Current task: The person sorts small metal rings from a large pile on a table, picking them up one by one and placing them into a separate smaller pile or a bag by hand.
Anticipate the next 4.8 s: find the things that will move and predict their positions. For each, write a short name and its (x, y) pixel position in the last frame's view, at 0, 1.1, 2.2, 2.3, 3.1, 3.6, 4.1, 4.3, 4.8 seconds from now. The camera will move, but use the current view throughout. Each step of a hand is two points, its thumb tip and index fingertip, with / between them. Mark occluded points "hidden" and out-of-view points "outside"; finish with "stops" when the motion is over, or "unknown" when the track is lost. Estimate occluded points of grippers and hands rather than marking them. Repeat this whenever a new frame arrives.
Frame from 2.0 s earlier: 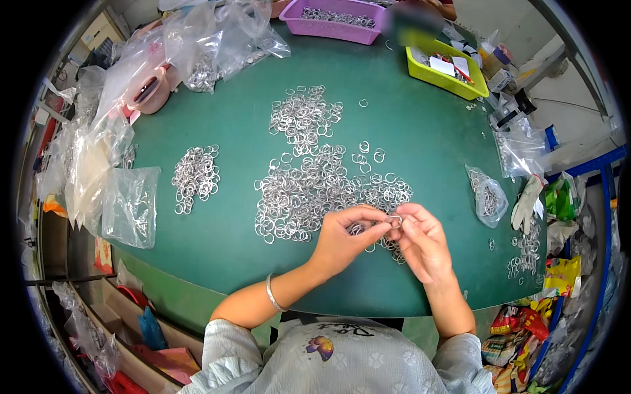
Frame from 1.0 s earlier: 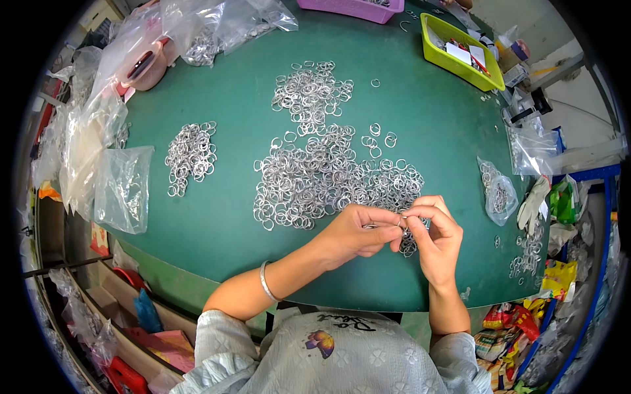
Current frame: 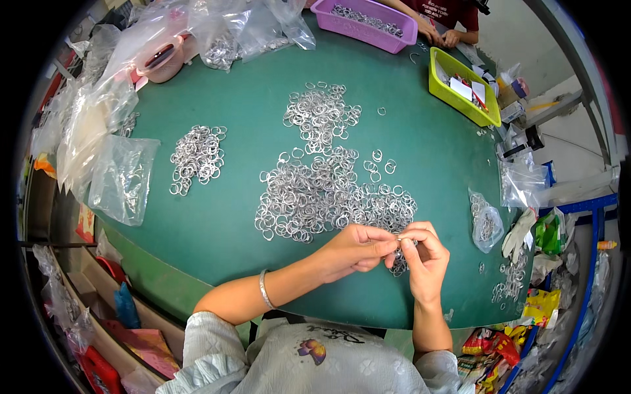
handful of silver rings: hidden hidden (361, 252) (359, 251) (367, 258) (368, 266) (370, 269) stops
silver metal ring: hidden hidden hidden hidden (402, 261) (398, 267) (401, 272) (402, 273) (406, 275)
left hand: (391, 243)/(401, 246) (390, 248)/(401, 253) (378, 233)/(390, 241) (377, 230)/(389, 238) (393, 265)/(400, 252) (395, 279)/(403, 258) (397, 286)/(413, 262) (397, 288)/(414, 264) (401, 291)/(417, 265)
right hand: (402, 241)/(401, 237) (403, 247)/(401, 244) (451, 246)/(456, 238) (424, 251)/(430, 239) (407, 265)/(404, 261) (405, 282)/(407, 269) (403, 285)/(407, 277) stops

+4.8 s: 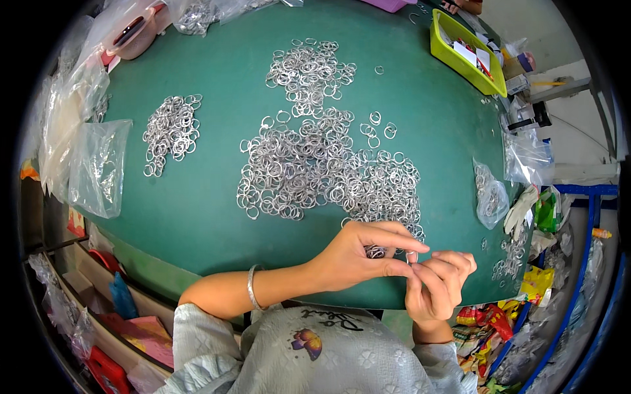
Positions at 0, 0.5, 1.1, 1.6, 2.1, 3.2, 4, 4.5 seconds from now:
handful of silver rings: (376, 251) (379, 255) (435, 268) (460, 268) (457, 262) (455, 267) hidden hidden
silver metal ring: (411, 258) (416, 261) (471, 287) (493, 293) (493, 289) (498, 288) hidden hidden
heap of silver rings: (390, 191) (390, 191) (390, 191) (390, 191) (390, 191) (390, 191) (390, 191) (384, 203)
left hand: (407, 277)/(425, 248) (409, 281)/(429, 254) (465, 304)/(482, 274) (482, 304)/(500, 278) (482, 301)/(499, 275) (486, 293)/(507, 269) (413, 263)/(417, 267) (325, 174)/(337, 174)
right hand: (405, 270)/(412, 265) (412, 272)/(420, 272) (454, 296)/(476, 284) (477, 291)/(499, 293) (478, 288)/(499, 287) (478, 287)/(500, 290) (414, 205)/(424, 177) (358, 203)/(349, 163)

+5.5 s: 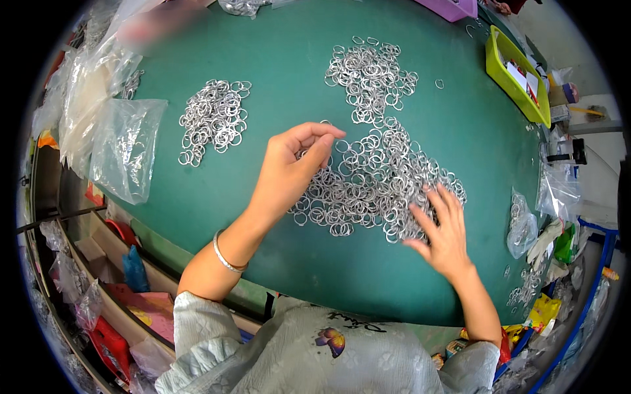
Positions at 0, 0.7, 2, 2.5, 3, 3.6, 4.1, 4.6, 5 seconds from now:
handful of silver rings: (302, 154) hidden (366, 247) (365, 248) (365, 244) (356, 234) (388, 252) (421, 268) (414, 260)
heap of silver rings: (424, 194) (471, 178) (462, 175) stops
silver metal ring: hidden hidden (411, 258) (413, 264) (437, 251) hidden hidden hidden hidden
silver metal ring: hidden hidden hidden hidden hidden hidden (462, 251) (462, 277) (522, 247)
left hand: (333, 138)/(342, 134) (337, 148)/(353, 149) (396, 267)/(413, 248) (395, 276)/(416, 252) (397, 261)/(412, 244) (386, 236)/(395, 235) (416, 262)/(427, 245) (449, 283)/(460, 269) (441, 270)/(448, 249)
right hand: (411, 237)/(415, 205) (498, 185)/(499, 168) (413, 259)/(399, 257) (414, 264)/(399, 265) (443, 253)/(430, 256) (475, 234)/(483, 226) (467, 259)/(461, 253) (467, 283)/(462, 278) (523, 245)/(524, 245)

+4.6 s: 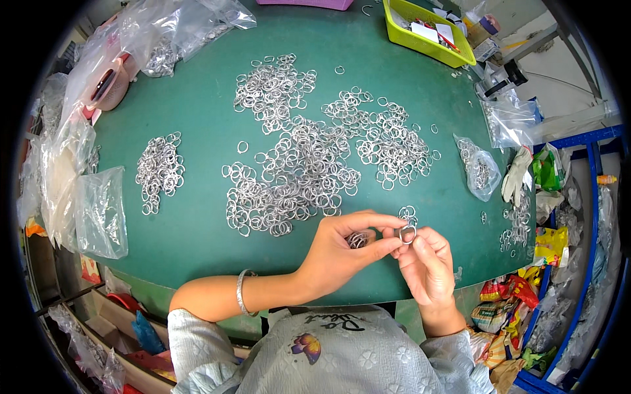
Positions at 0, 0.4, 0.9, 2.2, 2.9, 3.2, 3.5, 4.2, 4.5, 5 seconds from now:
handful of silver rings: (357, 239) (356, 236) (353, 239) (351, 242) (357, 250) (355, 250) (352, 255) (352, 243) (356, 249) (356, 252)
silver metal ring: (407, 234) (487, 187) hidden hidden hidden hidden hidden hidden hidden hidden
silver metal ring: hidden hidden (415, 177) (401, 238) (371, 235) (371, 238) (364, 240) hidden hidden hidden
silver metal ring: hidden hidden hidden hidden hidden hidden (405, 178) (396, 240) (400, 243) (403, 246)
left hand: (393, 245)/(401, 227) (386, 236)/(389, 215) (382, 238)/(386, 229) (384, 241)/(393, 227) (365, 212)/(391, 222) (361, 212)/(393, 230) (370, 219)/(383, 229) (387, 246)/(389, 243) (390, 255)/(387, 250) (392, 253)/(394, 250)
right hand: (418, 239)/(407, 236) (486, 185)/(489, 184) (416, 184)/(419, 177) (409, 245)/(404, 244) (411, 216)/(410, 209) (411, 200)/(410, 193) (405, 185)/(412, 175) (391, 238)/(389, 225) (405, 242)/(403, 239) (413, 242)/(406, 247)

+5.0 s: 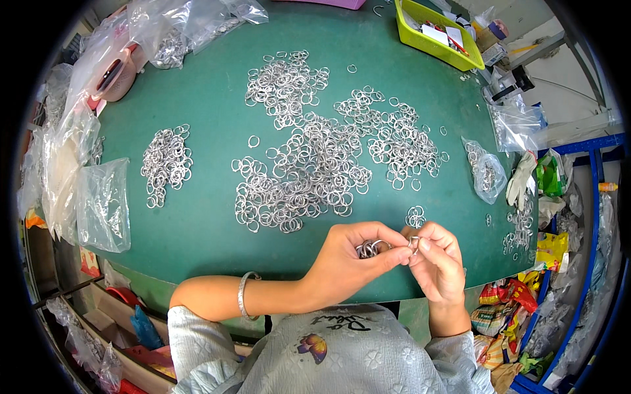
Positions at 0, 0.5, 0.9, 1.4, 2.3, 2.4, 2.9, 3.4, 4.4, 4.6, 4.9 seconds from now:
handful of silver rings: (369, 249) (356, 237) (357, 239) (364, 234) (368, 245) (368, 244) (364, 254) (352, 234) (360, 247) (354, 235) (359, 234)
silver metal ring: (416, 184) (416, 184) (416, 184) (411, 223) (413, 243) (413, 242) (375, 233) hidden hidden hidden hidden
left hand: (405, 251)/(406, 248) (389, 230)/(398, 225) (381, 221)/(394, 217) (393, 233)/(400, 216) (403, 249)/(411, 232) (402, 245)/(411, 230) (377, 225)/(394, 224) (380, 226)/(391, 222) (394, 239)/(401, 217) (391, 227)/(405, 212) (398, 229)/(414, 219)
right hand: (424, 241)/(417, 246) (481, 196)/(477, 196) (420, 195)/(430, 183) (421, 224)/(411, 222) (424, 242)/(414, 243) (422, 246)/(414, 245) (413, 206)/(413, 196) (410, 192)/(409, 179) (404, 230)/(400, 231) (416, 220)/(401, 219) (414, 226)/(395, 230)

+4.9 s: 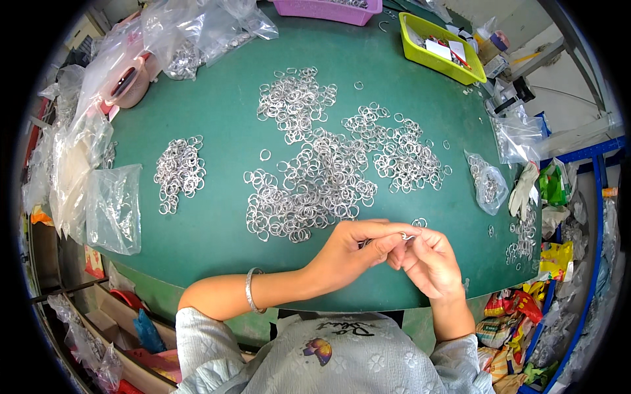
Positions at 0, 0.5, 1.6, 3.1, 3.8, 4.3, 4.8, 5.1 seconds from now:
silver metal ring: hidden hidden hidden hidden (437, 186) (432, 188) (421, 196) (413, 202)
left hand: (400, 239)/(416, 229) (399, 254)/(411, 224) (401, 253)/(411, 228) (381, 227)/(392, 237) (379, 225)/(390, 235) (381, 227)/(391, 234) (389, 213)/(395, 206) (384, 214)/(386, 202)
right hand: (417, 237)/(399, 240) (417, 244)/(411, 245) (416, 255)/(410, 257) (414, 238)/(422, 224) (440, 192)/(445, 191) (433, 196)/(438, 185) (420, 204)/(420, 189) (419, 206)/(416, 194)

